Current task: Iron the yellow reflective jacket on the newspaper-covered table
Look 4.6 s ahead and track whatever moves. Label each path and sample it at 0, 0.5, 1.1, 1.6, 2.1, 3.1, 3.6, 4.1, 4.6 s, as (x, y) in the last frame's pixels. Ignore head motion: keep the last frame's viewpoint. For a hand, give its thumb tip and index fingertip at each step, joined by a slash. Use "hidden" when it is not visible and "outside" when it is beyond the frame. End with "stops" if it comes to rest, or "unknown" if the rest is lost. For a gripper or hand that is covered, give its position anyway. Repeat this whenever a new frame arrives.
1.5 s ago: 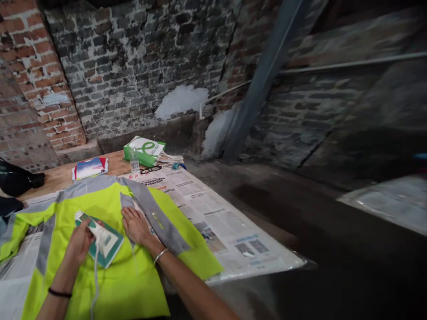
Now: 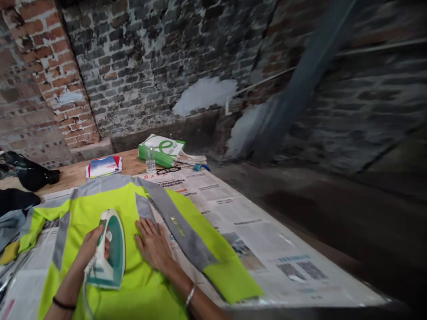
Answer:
green and white iron: (108, 250) (110, 227) (90, 221) (97, 237) (99, 223) (110, 236) (120, 209) (95, 236) hidden
left hand: (105, 222)/(108, 231) (107, 200)/(109, 211) (84, 201)/(89, 208) (92, 211)/(97, 219) (94, 199)/(97, 208) (108, 207)/(110, 216) (118, 185)/(119, 195) (88, 211)/(93, 218) unknown

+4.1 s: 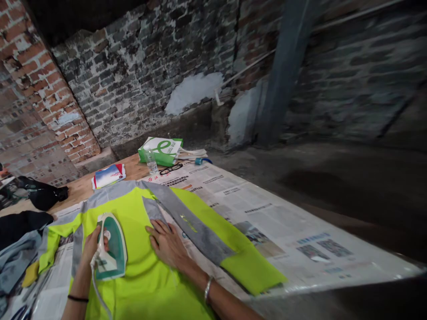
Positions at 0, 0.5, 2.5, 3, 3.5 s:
green and white iron: (110, 247) hidden (118, 248) (120, 231) (122, 216)
right hand: (153, 237)/(145, 229) (152, 237)/(145, 229) (155, 239)/(146, 232) (158, 242)/(147, 232) (168, 199)/(166, 195)

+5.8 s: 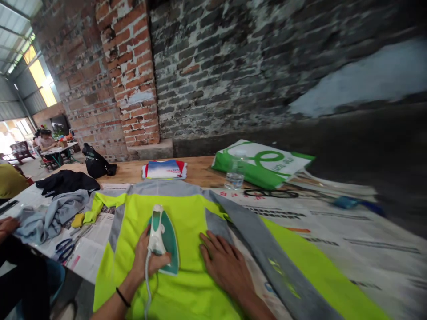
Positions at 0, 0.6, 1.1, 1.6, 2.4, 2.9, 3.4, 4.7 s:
green and white iron: (162, 240) (148, 233) (141, 206) (147, 214) (160, 230) (183, 208) hidden (170, 239)
left hand: (165, 253)/(160, 233) (149, 242)/(144, 224) (145, 210)/(141, 202) unknown
right hand: (202, 246)/(199, 235) (197, 241)/(196, 229) (199, 239)/(196, 227) (201, 241)/(193, 226) (198, 256)/(198, 240) (206, 258)/(204, 240) stops

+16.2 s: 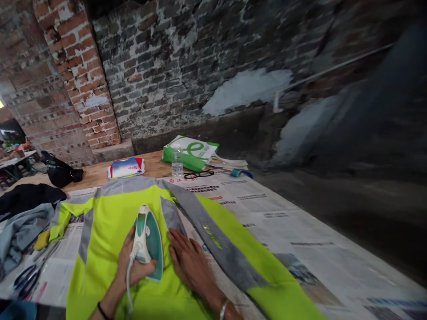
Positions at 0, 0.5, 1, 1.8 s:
green and white iron: hidden hidden (129, 224) (109, 231)

